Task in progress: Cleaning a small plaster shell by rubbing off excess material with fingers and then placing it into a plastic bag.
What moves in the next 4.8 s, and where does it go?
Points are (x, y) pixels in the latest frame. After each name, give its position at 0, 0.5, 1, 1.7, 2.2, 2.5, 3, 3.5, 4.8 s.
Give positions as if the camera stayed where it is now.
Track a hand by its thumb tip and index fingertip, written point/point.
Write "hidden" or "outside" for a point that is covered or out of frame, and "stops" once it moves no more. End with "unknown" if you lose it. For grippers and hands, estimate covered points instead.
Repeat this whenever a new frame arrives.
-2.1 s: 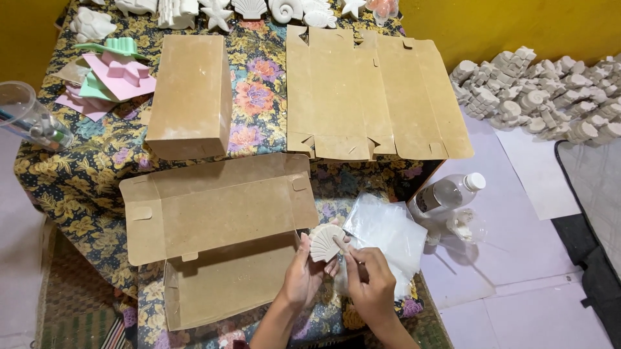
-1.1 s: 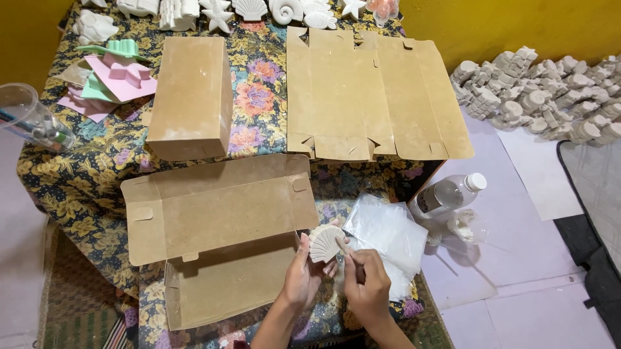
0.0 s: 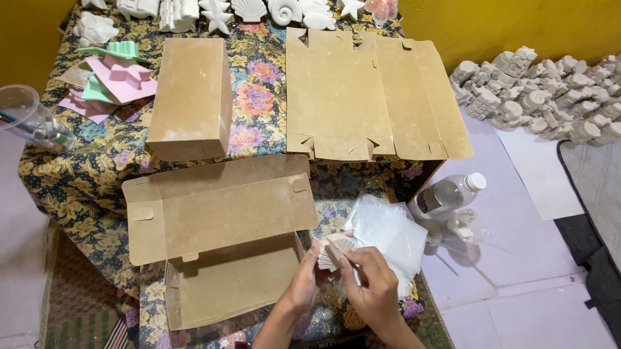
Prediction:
white plaster scallop shell: (334, 250) (325, 244) (330, 249) (327, 251) (331, 257) (337, 244) (330, 237) (341, 243) (329, 240)
thin metal scraping tool: (343, 255) (345, 263) (345, 247) (337, 270) (346, 243) (359, 243) (348, 261) (348, 258) (349, 244)
left hand: (316, 240)/(350, 236) (301, 235)/(337, 223) (311, 238)/(344, 229) (304, 236)/(341, 238) (306, 235)/(350, 251) (316, 241)/(345, 236) (311, 240)/(333, 235) (325, 245)/(347, 252) (310, 236)/(338, 233)
right hand: (344, 262)/(347, 258) (347, 272)/(348, 267) (346, 254)/(348, 248) (340, 275)/(341, 269) (326, 285)/(341, 229) (332, 264)/(354, 229) (350, 274)/(346, 264) (346, 266)/(343, 253) (352, 252)/(354, 253)

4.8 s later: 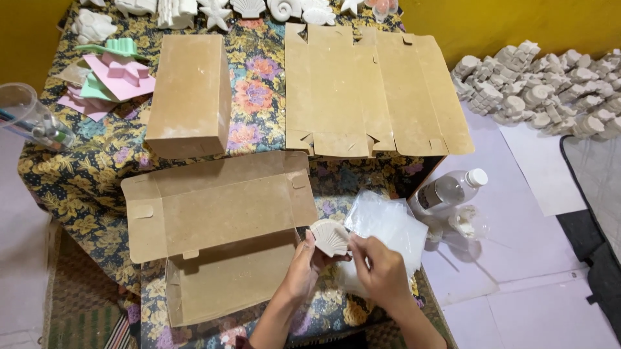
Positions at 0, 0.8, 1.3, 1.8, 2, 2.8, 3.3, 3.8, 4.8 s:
white plaster scallop shell: (329, 237) (328, 235) (323, 224) stops
thin metal scraping tool: (349, 240) (340, 247) (343, 244) (347, 244) (347, 244) (336, 250) (347, 234) (345, 235) (333, 252)
left hand: (310, 232)/(338, 229) (310, 230)/(346, 241) (314, 239)/(317, 218) (321, 237)/(321, 222) (318, 235)/(317, 217) (318, 238)/(319, 221) (322, 240)/(318, 219) (321, 240)/(320, 219) (315, 235)/(316, 217)
right hand: (352, 249)/(354, 249) (348, 252)/(344, 245) (348, 253)/(346, 240) (346, 253)/(347, 243) (350, 258)/(348, 243) (336, 259)/(334, 255) (344, 243)/(341, 227) (345, 243)/(341, 233) (333, 262)/(333, 250)

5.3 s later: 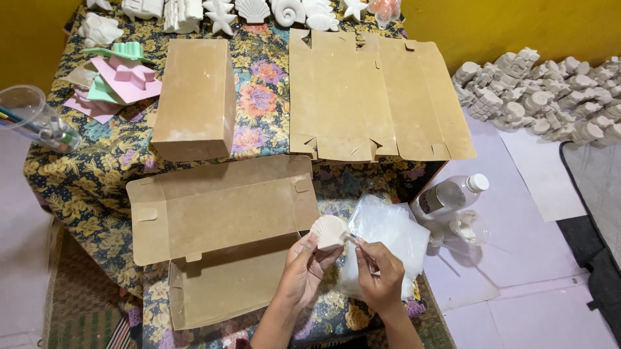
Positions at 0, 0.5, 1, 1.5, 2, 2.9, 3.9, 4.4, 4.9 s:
white plaster scallop shell: (329, 232) (332, 236) (330, 235) (331, 242) (320, 242) (328, 254) (332, 261) (329, 258) (330, 263)
thin metal scraping tool: (358, 243) (361, 243) (354, 247) (356, 261) (334, 265) (349, 253) (354, 250) (354, 255) (349, 259)
left hand: (315, 236)/(327, 226) (319, 237)/(331, 227) (318, 237)/(326, 229) (334, 250)/(337, 234) (312, 235)/(328, 237) (324, 243)/(338, 251) (331, 251)/(347, 252) (331, 253)/(343, 251) (319, 242)/(342, 260)
right hand: (357, 252)/(359, 246) (362, 249)/(364, 241) (360, 258)/(359, 258) (337, 266)/(348, 241) (340, 272)/(344, 269) (349, 258)/(355, 255) (351, 251)/(354, 246) (358, 260)/(358, 263) (350, 263)/(352, 263)

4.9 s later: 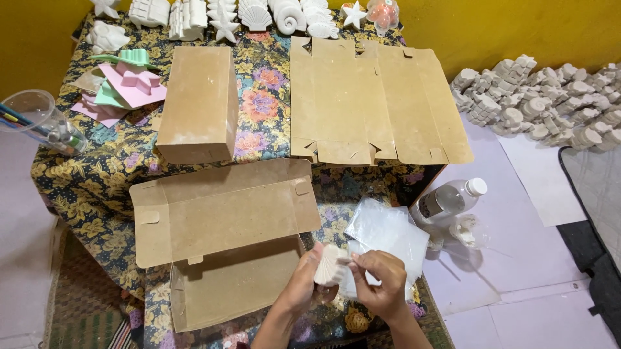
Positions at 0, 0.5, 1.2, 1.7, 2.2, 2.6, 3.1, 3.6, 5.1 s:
white plaster scallop shell: (331, 266) (336, 281) (335, 278) (340, 255) (336, 238) (336, 238) (334, 238) (333, 241) (330, 240)
thin metal scraping tool: (350, 262) (355, 268) (358, 266) (370, 248) (353, 247) (348, 249) (357, 240) stops
left hand: (320, 244)/(343, 263) (334, 259)/(346, 275) (331, 251)/(345, 272) (340, 253)/(347, 245) (336, 249)/(340, 235) (335, 251)/(338, 233) (335, 252)/(335, 235) (327, 249)/(327, 235) (322, 248)/(326, 235)
right hand: (351, 266)/(352, 265) (354, 272)/(352, 267) (355, 268)/(358, 268) (372, 255)/(369, 252) (353, 259)/(354, 256) (348, 261)/(348, 256) (358, 251)/(360, 242) (367, 245)/(363, 238) (368, 246)/(362, 242)

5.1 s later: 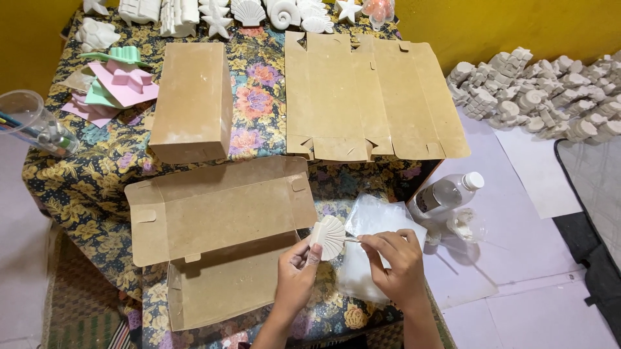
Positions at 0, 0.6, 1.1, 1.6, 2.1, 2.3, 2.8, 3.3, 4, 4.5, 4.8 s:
thin metal scraping tool: (354, 239) (350, 240) (349, 241) (351, 245) (348, 244) (347, 242) (347, 246) (344, 245) stops
left hand: (320, 245)/(324, 232) (328, 249)/(335, 239) (328, 248)/(337, 240) (321, 246)/(322, 229) (322, 247)/(325, 232) (328, 248)/(335, 238) (321, 247)/(322, 234) (320, 246)/(319, 228) stops
right hand: (366, 243)/(360, 238) (356, 247)/(350, 239) (355, 246)/(349, 239) (359, 249)/(355, 243) (356, 248)/(351, 240) (352, 248)/(348, 241) (354, 255)/(352, 246) (350, 253)/(347, 244) (350, 259)/(348, 250) (348, 255)/(345, 248) (345, 256)/(343, 245)

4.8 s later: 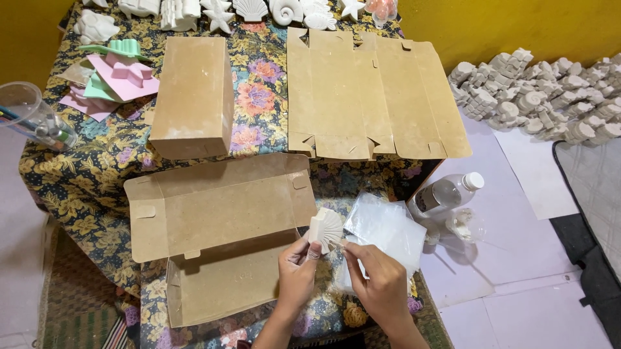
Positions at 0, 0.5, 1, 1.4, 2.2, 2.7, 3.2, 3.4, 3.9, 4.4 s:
white plaster scallop shell: (326, 230) (327, 229) (328, 232) (336, 232) (326, 235) (322, 230) (327, 232) (328, 234) (332, 235) (300, 230)
thin metal scraping tool: (343, 246) (339, 248) (343, 246) (361, 241) (348, 236) (337, 248) (342, 239) (345, 230) (349, 229) (336, 203)
left hand: (320, 242)/(319, 227) (322, 242)/(323, 227) (319, 242)/(325, 228) (330, 245)/(329, 231) (326, 248)/(327, 233) (326, 246)/(322, 229) (333, 251)/(336, 244) (334, 250)/(329, 232) (339, 254)/(336, 240) (294, 234)/(292, 223)
right hand: (346, 254)/(344, 243) (340, 257)/(341, 244) (344, 254)/(345, 243) (344, 239)/(342, 221) (352, 245)/(350, 242) (341, 259)/(344, 253) (344, 252)/(351, 247) (349, 242)/(354, 233) (350, 243)/(356, 235) (343, 217)/(350, 190)

